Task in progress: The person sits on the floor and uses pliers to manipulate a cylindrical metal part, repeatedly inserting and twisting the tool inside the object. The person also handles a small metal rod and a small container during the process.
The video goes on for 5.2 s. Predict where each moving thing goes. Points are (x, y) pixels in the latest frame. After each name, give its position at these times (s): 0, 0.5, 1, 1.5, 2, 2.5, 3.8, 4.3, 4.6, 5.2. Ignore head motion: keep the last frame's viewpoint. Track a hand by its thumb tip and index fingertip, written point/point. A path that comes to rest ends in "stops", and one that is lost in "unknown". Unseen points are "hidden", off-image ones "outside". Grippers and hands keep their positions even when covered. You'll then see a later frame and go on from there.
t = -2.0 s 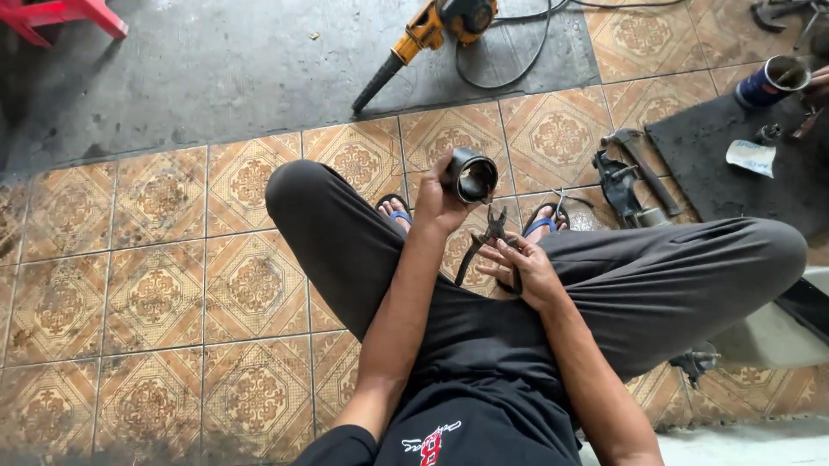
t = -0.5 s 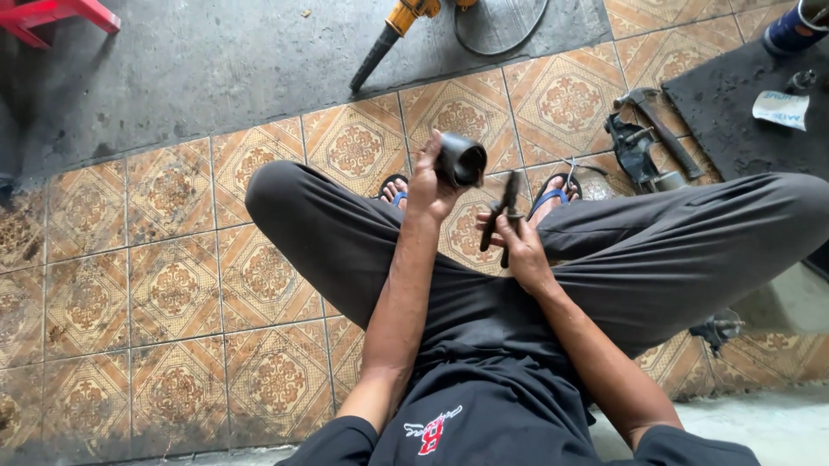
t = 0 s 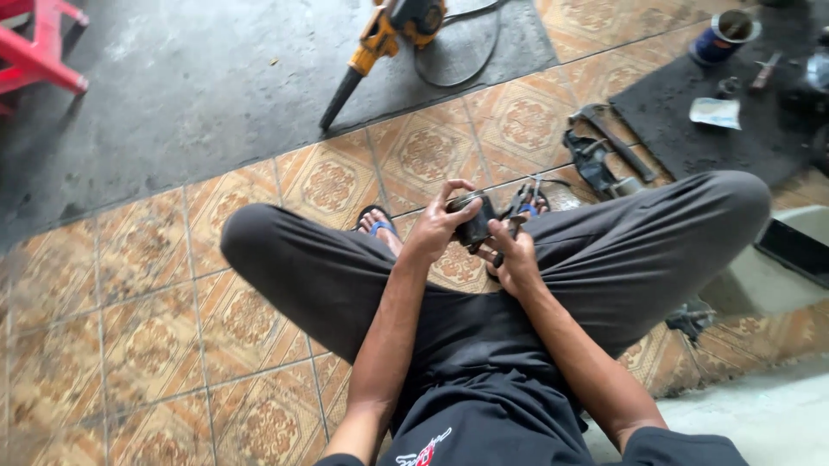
black cylindrical metal motor housing: (471, 217) (478, 217) (475, 222) (493, 216) (480, 222) (447, 206) (453, 210) (446, 209) (436, 208) (432, 207)
dark-handled pliers: (514, 220) (516, 222) (517, 221) (524, 220) (523, 220) (512, 221) (487, 237) (473, 232) (467, 234) (467, 248)
left hand: (481, 202)/(472, 187) (477, 202)/(470, 190) (456, 188)/(456, 194) (489, 199)/(480, 197) (483, 198)/(475, 203) (421, 182)/(438, 193) (442, 188)/(443, 203) (430, 183)/(438, 197) (420, 182)/(435, 193) (409, 182)/(423, 191)
right hand: (492, 221)/(496, 225) (496, 213)/(493, 222) (489, 218)/(499, 226) (512, 213)/(505, 222) (502, 206)/(501, 219) (516, 222)/(510, 243) (484, 222)/(494, 246) (474, 237)/(479, 258) (471, 242)/(473, 254) (469, 262)/(471, 250)

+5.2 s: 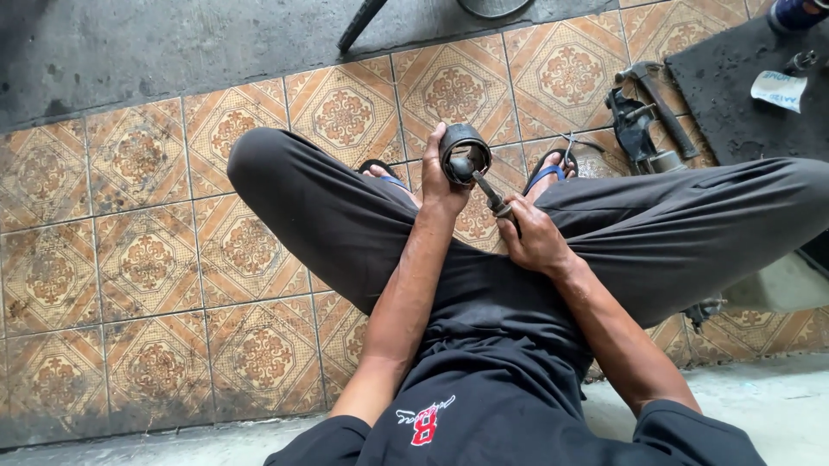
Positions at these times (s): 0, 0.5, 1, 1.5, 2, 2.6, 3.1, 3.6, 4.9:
black cylindrical metal motor housing: (464, 154) (461, 157) (477, 157) (479, 158) (484, 156) (485, 157) (473, 156) (485, 163) (485, 159)
dark-handled pliers: (497, 205) (492, 209) (498, 198) (507, 204) (506, 207) (492, 197) (536, 191) (528, 180) (529, 194)
left hand: (443, 122)/(457, 134) (436, 130)/(445, 143) (456, 132)/(450, 149) (475, 135)/(432, 154) (492, 135)/(433, 156) (493, 137)/(481, 156) (462, 128)/(469, 145) (480, 133)/(479, 150) (485, 128)/(485, 146)
right hand: (497, 220)/(500, 207) (491, 224)/(496, 213) (504, 198)/(501, 227) (512, 193)/(507, 213) (514, 195)/(510, 218) (501, 184)/(495, 203) (562, 201)/(555, 223) (529, 202)/(543, 192) (532, 208)/(546, 210)

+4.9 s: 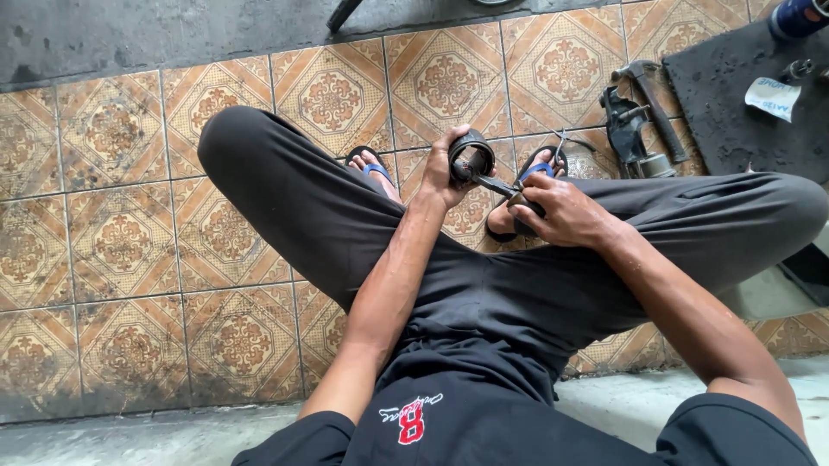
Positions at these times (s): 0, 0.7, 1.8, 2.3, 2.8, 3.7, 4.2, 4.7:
black cylindrical metal motor housing: (470, 155) (472, 144) (460, 137) (480, 160) (496, 197) (464, 159) (466, 159) (471, 159)
dark-handled pliers: (513, 194) (505, 180) (508, 182) (561, 153) (571, 147) (520, 183) (510, 193) (506, 194)
left hand: (471, 124)/(471, 142) (474, 111)/(471, 132) (459, 125)/(433, 116) (511, 168)/(442, 121) (523, 225)/(485, 178) (444, 128)/(456, 143) (459, 133)/(460, 156) (471, 134)/(468, 151)
right hand: (515, 208)/(529, 211) (510, 184)/(521, 213) (505, 193)/(523, 206) (552, 159)/(557, 185) (571, 157)/(570, 191) (523, 195)/(541, 216) (507, 207)/(524, 210) (504, 200)/(516, 214)

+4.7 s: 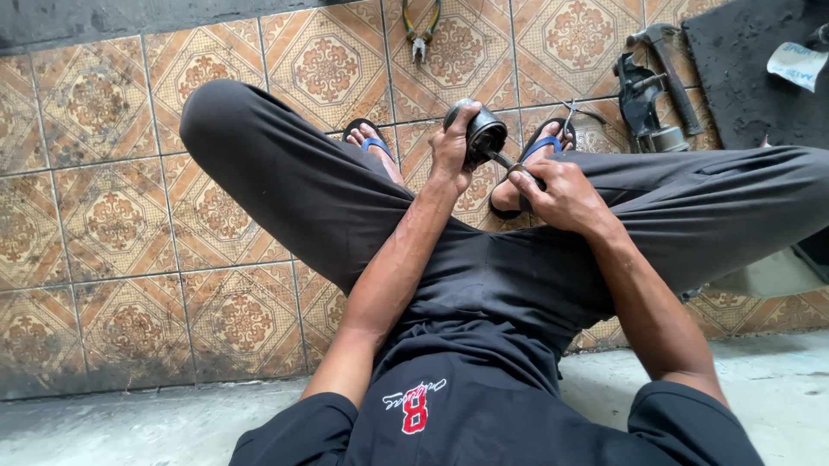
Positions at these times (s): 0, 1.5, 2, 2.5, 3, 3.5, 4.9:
black cylindrical metal motor housing: (477, 132) (487, 133) (471, 130) (503, 152) (510, 154) (514, 148) (511, 141)
dark-handled pliers: (514, 170) (504, 165) (522, 174) (564, 141) (547, 145) (550, 144) (556, 131)
left hand: (478, 105)/(474, 123) (497, 114)/(488, 129) (483, 108)/(451, 107) (532, 151)/(490, 93) (537, 162)/(505, 94) (541, 161)/(512, 89) (533, 165)/(488, 90)
right hand: (512, 177)/(523, 192) (496, 171)/(512, 175) (528, 170)/(526, 192) (566, 154)/(573, 165) (551, 152)/(568, 175) (560, 143)/(567, 179) (566, 143)/(574, 164)

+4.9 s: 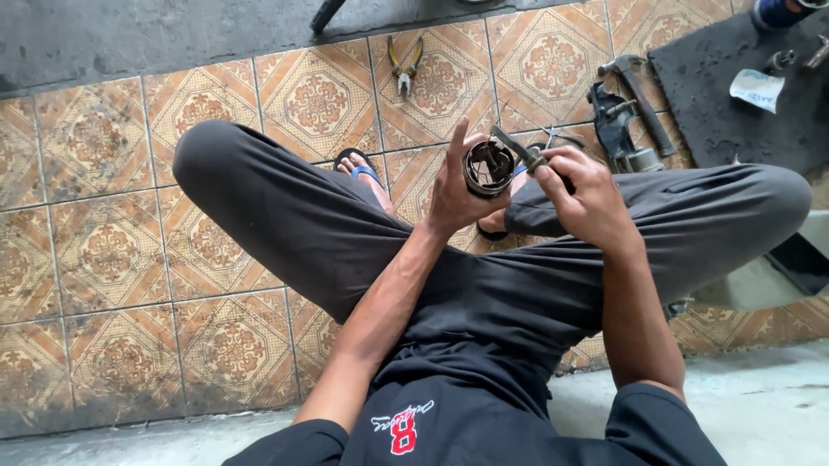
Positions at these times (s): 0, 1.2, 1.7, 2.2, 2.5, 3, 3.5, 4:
black cylindrical metal motor housing: (488, 167) (459, 157) (442, 155) (446, 149) stops
dark-handled pliers: (528, 157) (534, 195) (485, 194) (481, 190) (490, 181) (486, 184) (486, 189) (486, 192)
left hand: (511, 188)/(464, 122) (472, 149)/(426, 123) (421, 130)/(462, 139) (426, 131)/(463, 126) (439, 131)/(477, 125) (437, 131)/(472, 125) (427, 129)/(466, 129) (434, 125)/(464, 132)
right hand: (538, 168)/(547, 187) (554, 199)/(557, 232) (495, 200)/(504, 224) (485, 174)/(500, 203) (486, 160)/(494, 179) (484, 161)/(490, 186) (486, 172)/(494, 200) (485, 182)/(484, 203)

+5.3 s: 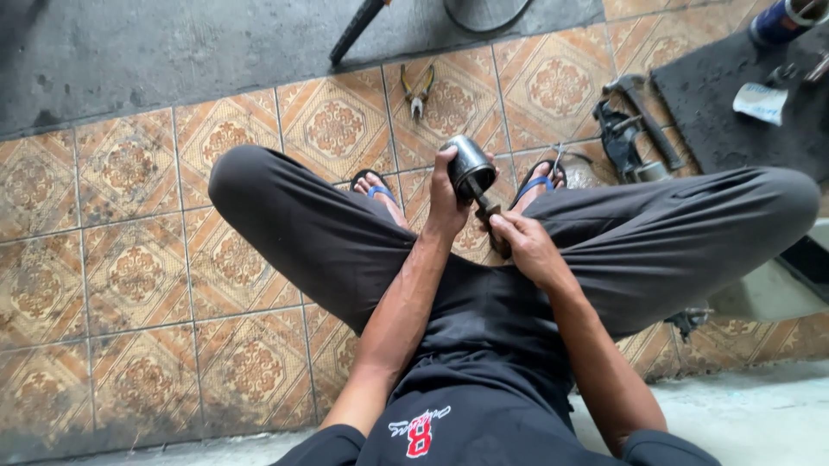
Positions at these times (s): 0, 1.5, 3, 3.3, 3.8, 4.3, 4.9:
black cylindrical metal motor housing: (468, 167) (462, 168) (511, 196) (510, 195) (518, 200) (488, 181) (496, 184)
dark-handled pliers: (486, 208) (501, 219) (539, 194) (542, 192) (623, 125) (576, 173) (530, 192)
left hand: (457, 144)/(472, 148) (445, 143)/(468, 154) (524, 224)/(500, 162) (526, 222)/(496, 156) (535, 226)/(508, 164) (513, 200)/(472, 150) (517, 205)/(482, 152)
right hand: (489, 218)/(498, 244) (505, 216)/(506, 239) (534, 201)/(549, 218) (539, 199)/(546, 217) (650, 133)/(640, 171) (586, 189)/(593, 216) (532, 207)/(545, 216)

